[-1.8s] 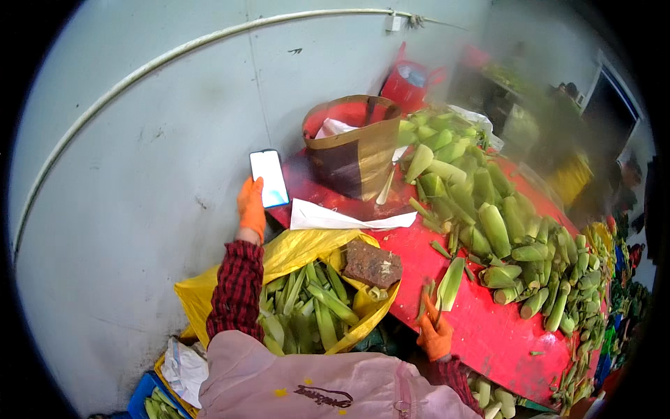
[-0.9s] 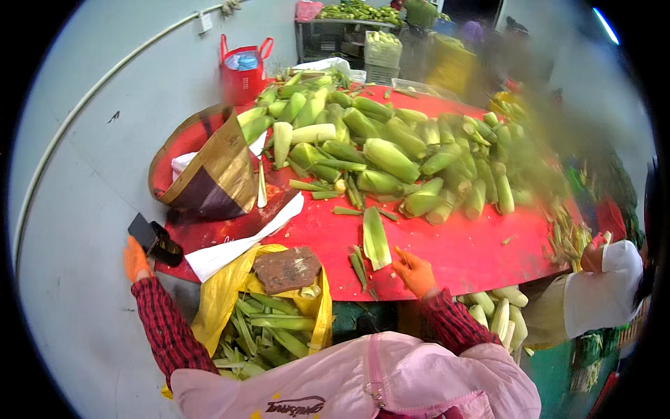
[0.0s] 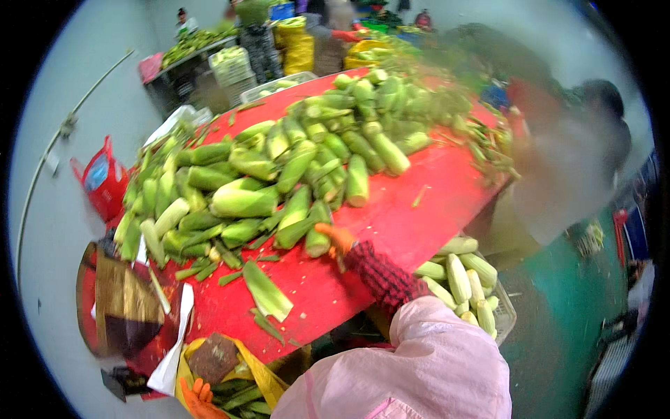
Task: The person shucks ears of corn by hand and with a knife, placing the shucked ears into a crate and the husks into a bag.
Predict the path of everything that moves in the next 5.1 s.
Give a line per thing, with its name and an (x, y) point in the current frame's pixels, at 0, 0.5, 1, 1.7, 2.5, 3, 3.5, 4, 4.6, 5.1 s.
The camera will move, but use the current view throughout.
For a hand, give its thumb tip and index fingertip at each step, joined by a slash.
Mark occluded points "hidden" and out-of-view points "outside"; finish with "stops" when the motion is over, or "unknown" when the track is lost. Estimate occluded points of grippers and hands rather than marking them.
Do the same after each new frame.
small knife: (339, 260) (277, 336) (266, 416) outside hidden hidden (225, 406) outside (223, 414) hidden
ear of corn: (318, 230) (255, 361) outside outside outside outside outside outside outside outside
left hand: (188, 390)/(187, 379) (226, 355)/(249, 328) outside/(233, 407) outside outside outside outside outside outside outside/(223, 411)
right hand: (318, 223)/(321, 240) (277, 361)/(271, 364) (278, 402)/(236, 395) outside (191, 357)/(197, 357) outside outside/(247, 417) outside outside/(219, 407) outside/(250, 398)

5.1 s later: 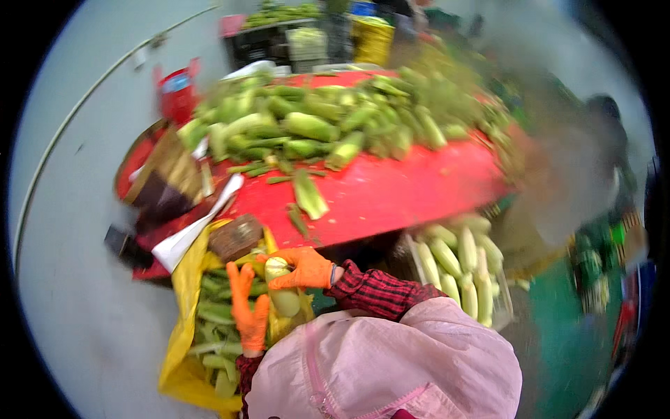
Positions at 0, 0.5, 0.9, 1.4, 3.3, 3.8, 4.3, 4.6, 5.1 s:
small knife: hidden hidden hidden hidden (242, 320) (228, 339) (219, 209) (208, 299) (216, 295)
ear of corn: (281, 286) (464, 309) hidden hidden hidden hidden hidden hidden hidden
ear of corn: (344, 151) (344, 151) (344, 151) (347, 157) (222, 333) (229, 338) (223, 344) (218, 325) (224, 322)
left hand: (267, 295)/(230, 266) (278, 259)/(273, 242) (273, 262)/(265, 245) (243, 285)/(230, 277) (202, 340)/(207, 322) (209, 343)/(211, 324) (202, 350)/(214, 319) (203, 329)/(210, 312) (211, 321)/(213, 311)
right hand: (273, 286)/(264, 258) (457, 290)/(466, 294) (409, 236)/(412, 230) (345, 151)/(347, 160) (240, 321)/(213, 310) (231, 339)/(210, 330) (208, 233)/(217, 243) (217, 326)/(227, 319) (231, 312)/(234, 308)

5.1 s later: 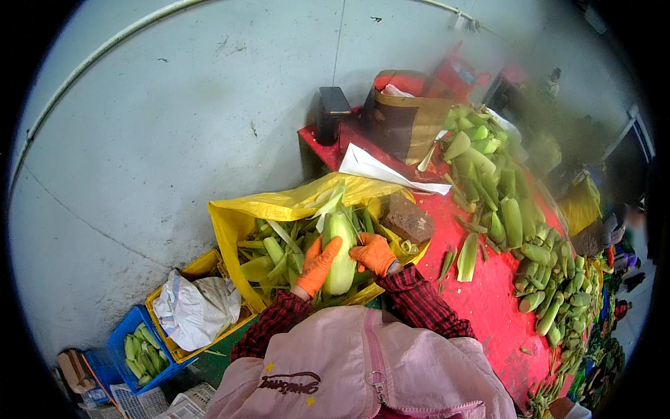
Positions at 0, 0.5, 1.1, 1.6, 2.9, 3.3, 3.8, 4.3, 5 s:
small knife: (357, 230) (370, 227) (377, 273) (341, 219) (376, 268) (362, 208) (367, 203) (390, 205) (483, 347)
ear of corn: (338, 251) (339, 244) (305, 230) (323, 240) (297, 235) (302, 239) (326, 256) (351, 251) (440, 333)
left hand: (337, 240)/(337, 234) (336, 237)/(326, 224) (287, 215)/(297, 214) (317, 224)/(319, 217) (278, 223)/(294, 217) (279, 223)/(303, 207) (317, 242)/(337, 223) (359, 255)/(351, 216) (366, 240)/(373, 235)
right hand: (350, 252)/(353, 253) (355, 247)/(355, 246) (386, 250)/(383, 250) (331, 237)/(340, 230) (383, 239)/(379, 241) (350, 227)/(353, 213) (352, 226)/(345, 224) (370, 222)/(361, 214) (474, 343)/(466, 329)

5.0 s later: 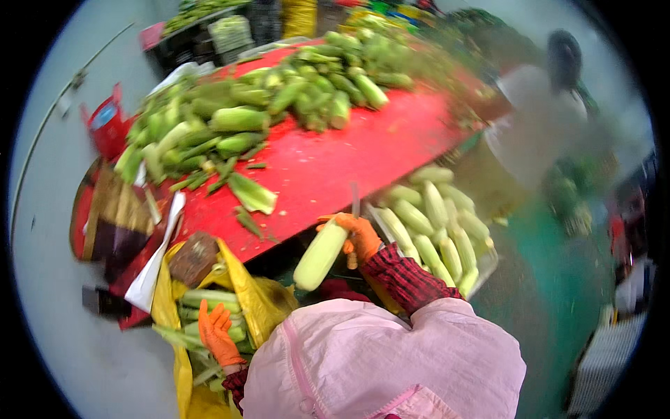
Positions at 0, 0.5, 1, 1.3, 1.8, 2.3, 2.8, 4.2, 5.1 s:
small knife: (355, 205) (456, 278) (422, 197) (393, 143) (352, 150) (301, 160) (239, 313) (224, 341) hidden
ear of corn: (320, 255) (451, 252) (439, 242) hidden hidden hidden hidden hidden hidden
ear of corn: (339, 110) (339, 110) (339, 110) (339, 110) (342, 111) (274, 155) (213, 319) (222, 355) (219, 366)
left hand: (204, 318)/(204, 303) (224, 275)/(227, 262) (213, 287)/(218, 277) (210, 280)/(213, 272) (205, 297)/(206, 292) (214, 231)/(211, 222) (197, 326)/(200, 303) (206, 359)/(206, 343) (205, 369)/(205, 345)
right hand: (344, 219)/(326, 221) (476, 257)/(466, 259) (451, 234)/(449, 237) (382, 151)/(382, 154) (336, 121)/(346, 129) (292, 171)/(293, 184) (244, 298)/(203, 293) (238, 336)/(211, 334) (158, 275)/(175, 285)

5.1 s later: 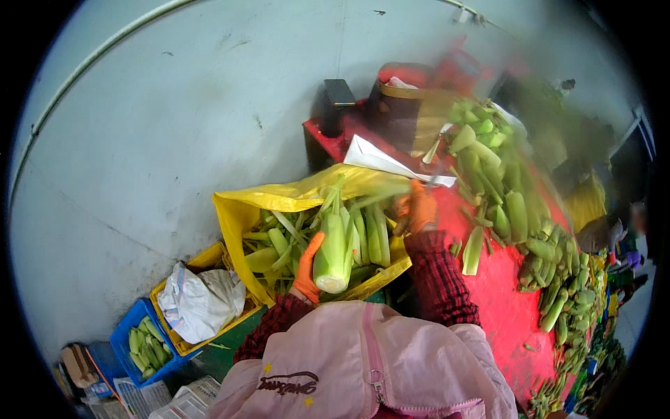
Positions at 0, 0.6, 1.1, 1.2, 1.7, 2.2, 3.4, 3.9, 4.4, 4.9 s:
small knife: hidden hidden hidden hidden hidden (359, 223) (374, 222) (402, 203) (411, 220) (479, 340)
ear of corn: (332, 252) (325, 244) (317, 240) (316, 238) (323, 246) (339, 241) (338, 234) (316, 246) (369, 233) (469, 330)
left hand: (318, 234)/(341, 232) (307, 228)/(328, 224) (300, 225)/(323, 218) (300, 223)/(324, 216) (307, 230)/(333, 226) (340, 225)/(334, 215) (345, 230)/(344, 219) (301, 228)/(321, 217) (371, 254)/(356, 204) (410, 246)/(414, 227)
right hand: (406, 181)/(397, 198) (332, 244)/(330, 237) (362, 215)/(357, 208) (330, 255)/(325, 229) (405, 182)/(396, 191) (341, 242)/(350, 246) (361, 250)/(356, 245) (384, 223)/(384, 224) (358, 243)/(367, 211) (472, 328)/(470, 323)

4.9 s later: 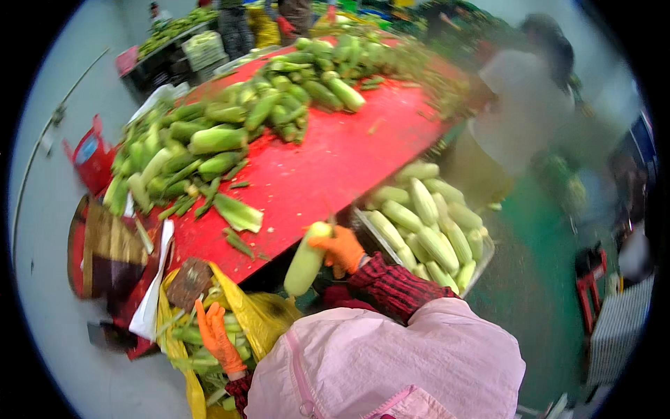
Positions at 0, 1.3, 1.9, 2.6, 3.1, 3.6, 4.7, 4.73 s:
small knife: (333, 226) (308, 136) (263, 170) (186, 241) (227, 382) (232, 363) hidden hidden
ear of corn: hidden (279, 122) (278, 120) (174, 289) (211, 390) (220, 382) (229, 393) (229, 395)
left hand: (213, 319)/(198, 303) (213, 289)/(207, 282) (211, 298)/(202, 295) (203, 303)/(155, 291) (205, 397)/(196, 376) (210, 384)/(205, 366) (214, 390)/(215, 365) (215, 391)/(215, 366)
right hand: (312, 241)/(310, 236) (302, 147)/(305, 147) (281, 131)/(290, 137) (194, 255)/(203, 275) (221, 360)/(191, 375) (231, 345)/(198, 360) (183, 336)/(181, 329) (177, 327)/(175, 320)

